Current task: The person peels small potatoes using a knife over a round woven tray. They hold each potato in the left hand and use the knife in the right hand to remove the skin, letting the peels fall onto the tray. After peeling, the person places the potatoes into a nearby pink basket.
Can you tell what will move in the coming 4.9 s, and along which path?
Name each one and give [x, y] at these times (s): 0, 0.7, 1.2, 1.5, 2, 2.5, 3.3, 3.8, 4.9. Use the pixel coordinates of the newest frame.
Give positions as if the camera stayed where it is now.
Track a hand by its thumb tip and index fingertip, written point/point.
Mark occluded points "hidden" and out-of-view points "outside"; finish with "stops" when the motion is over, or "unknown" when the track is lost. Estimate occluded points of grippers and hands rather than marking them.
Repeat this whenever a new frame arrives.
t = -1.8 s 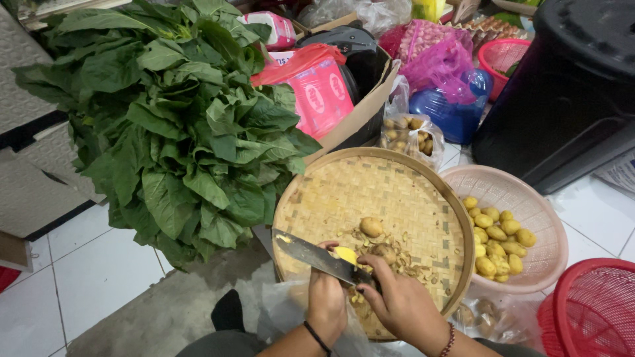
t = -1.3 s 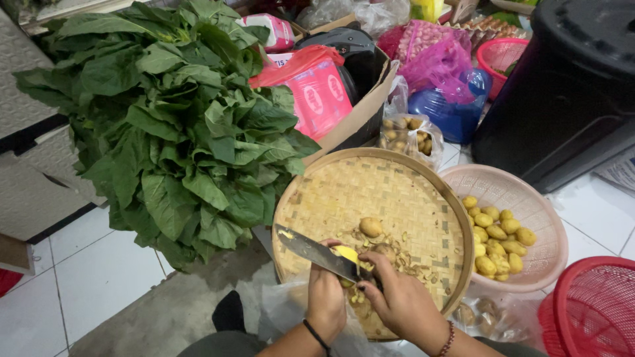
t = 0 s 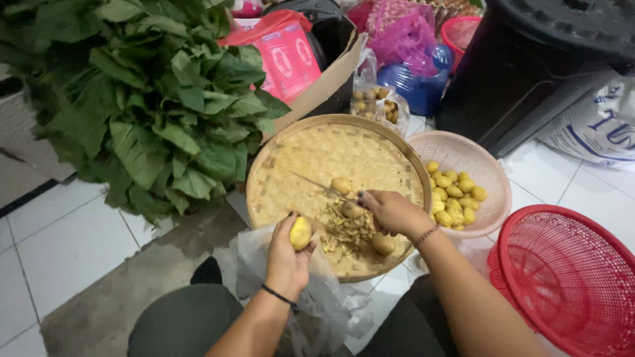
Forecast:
large knife with black handle: [339, 195] [341, 196] [294, 206] [298, 205] [309, 199] [312, 196] [301, 204] [302, 200] [304, 198]
small yellow potato: [300, 233] [305, 209] [315, 201] [313, 194] [327, 197] [328, 196] [328, 201] [327, 206] [329, 208]
left hand: [291, 220]/[294, 217] [289, 199]/[301, 196] [302, 193]/[302, 192] [300, 191]/[301, 185] [310, 199]/[313, 188] [316, 203]/[309, 190] [317, 196]/[319, 189] [314, 205]/[318, 201] [312, 207]/[319, 203]
right hand: [363, 196]/[360, 206] [367, 201]/[368, 214] [324, 224]/[325, 201] [327, 227]/[328, 199] [336, 226]/[339, 197] [335, 225]/[338, 199] [331, 230]/[335, 201] [330, 227]/[336, 205] [330, 225]/[337, 203]

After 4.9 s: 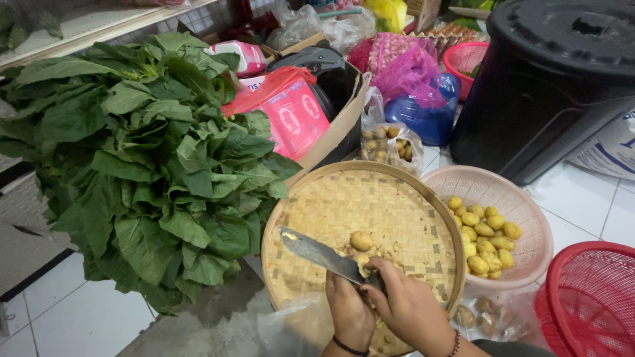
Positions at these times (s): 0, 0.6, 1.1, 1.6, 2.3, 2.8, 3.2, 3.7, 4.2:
large knife with black handle: [333, 261] [335, 259] [365, 241] [338, 266] [342, 259] [339, 274] [348, 259] [346, 262] [339, 285]
small yellow potato: [359, 264] [360, 269] [362, 272] [359, 264] [364, 280] [358, 267] [344, 271] [344, 258] [341, 261]
left hand: [341, 265]/[348, 259] [344, 263]/[351, 258] [345, 260]/[354, 254] [346, 260]/[354, 256] [352, 262]/[366, 261] [339, 256]/[344, 249] [322, 254]/[339, 249] [322, 251]/[335, 238] [320, 249]/[338, 241]
right hand: [366, 290]/[370, 263] [371, 288]/[374, 262] [393, 268]/[386, 255] [373, 291]/[372, 261] [379, 284]/[382, 262] [381, 296]/[369, 265] [381, 284]/[377, 267] [384, 276]/[377, 270] [374, 294]/[373, 280]

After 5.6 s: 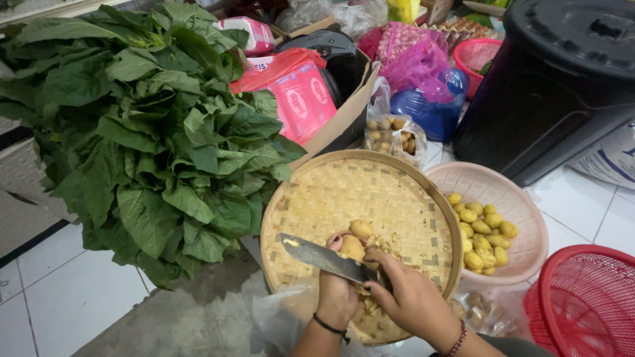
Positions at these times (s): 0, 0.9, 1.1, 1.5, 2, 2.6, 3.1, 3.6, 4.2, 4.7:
small yellow potato: [350, 249] [353, 248] [356, 248] [345, 244] [349, 245] [354, 248] [357, 252] [355, 261] [358, 272] [358, 264]
left hand: [338, 239]/[347, 234] [339, 243]/[350, 233] [343, 243]/[353, 234] [330, 238]/[341, 226] [335, 239]/[346, 228] [339, 241]/[352, 231] [342, 250]/[356, 241] [338, 246]/[351, 239] [345, 248]/[358, 242] [348, 251]/[352, 245]

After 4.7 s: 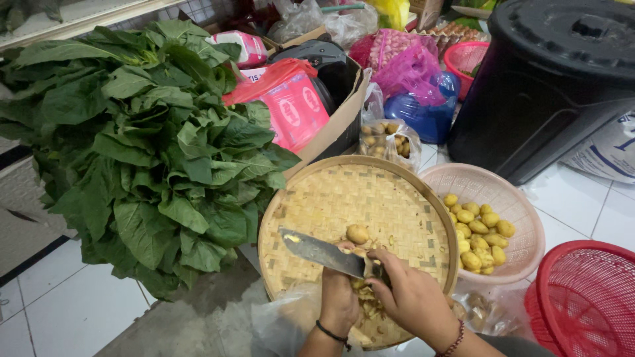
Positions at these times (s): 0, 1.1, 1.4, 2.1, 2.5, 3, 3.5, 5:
large knife with black handle: [334, 257] [333, 270] [331, 273] [362, 234] [336, 267] [328, 267] [328, 265] [333, 263]
small yellow potato: [356, 266] [359, 271] [358, 269] [354, 274] [349, 252] stops
left hand: [345, 253]/[349, 247] [362, 268]/[356, 265] [353, 263]/[352, 264] [341, 258]/[351, 251] [329, 242]/[339, 244] [329, 243]/[337, 245] [334, 246]/[337, 244] [335, 243]/[341, 238]
right hand: [370, 283]/[374, 255] [374, 298]/[370, 270] [371, 299]/[370, 270] [390, 269]/[384, 255] [369, 289]/[365, 257] [363, 292]/[364, 260] [363, 288]/[365, 264] [365, 283]/[367, 257]

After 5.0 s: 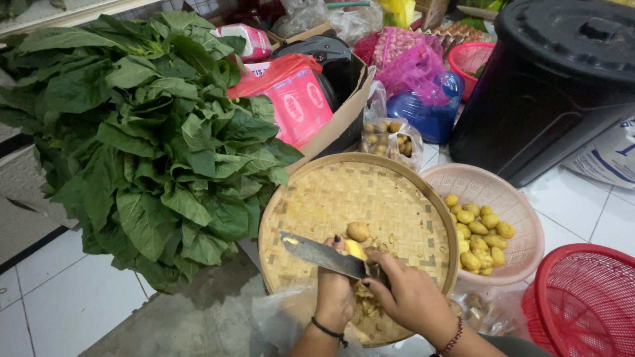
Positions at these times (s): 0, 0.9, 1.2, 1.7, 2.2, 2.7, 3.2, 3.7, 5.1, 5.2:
large knife with black handle: [335, 261] [339, 260] [338, 259] [340, 259] [337, 257] [337, 262] [337, 264] [352, 255] [332, 268] [331, 266]
small yellow potato: [354, 252] [361, 254] [362, 255] [359, 254] [359, 257] [359, 262] [355, 264] [350, 266] [348, 254] [349, 254]
left hand: [337, 241]/[344, 236] [346, 243]/[355, 246] [350, 247]/[358, 249] [346, 247]/[356, 248] [344, 248]/[357, 248] [352, 254]/[361, 258] [355, 260]/[368, 260] [335, 243]/[350, 240] [332, 241]/[338, 244] [332, 242]/[339, 244]
right hand: [368, 282]/[370, 256] [371, 285]/[376, 253] [372, 283]/[380, 256] [376, 285]/[376, 258] [373, 283]/[377, 249] [374, 287]/[377, 263] [374, 291]/[376, 269] [382, 278]/[379, 250] [367, 291]/[369, 259] [367, 292]/[370, 260]

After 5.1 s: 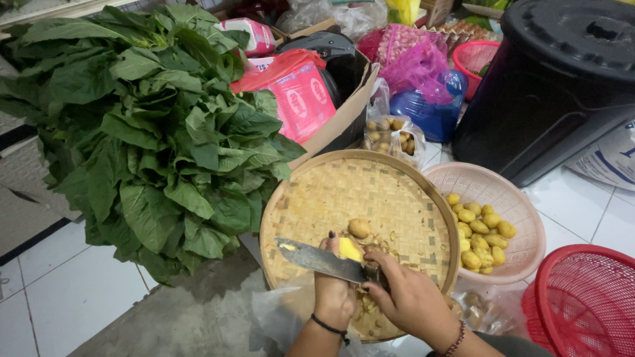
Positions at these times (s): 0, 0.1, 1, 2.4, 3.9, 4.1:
large knife with black handle: [332, 265] [331, 263] [333, 261] [342, 246] [332, 264] [331, 262]
small yellow potato: [348, 251] [349, 251] [352, 254] [364, 277] [346, 252] [347, 251]
left hand: [332, 238]/[339, 241] [333, 239]/[340, 241] [334, 236]/[350, 244] [348, 248]/[360, 248] [326, 235]/[342, 248] [328, 237]/[341, 242]
right hand: [368, 289]/[370, 256] [367, 290]/[370, 257] [368, 286]/[370, 262] [376, 275]/[374, 253] [366, 287]/[367, 254] [367, 288]/[367, 256]

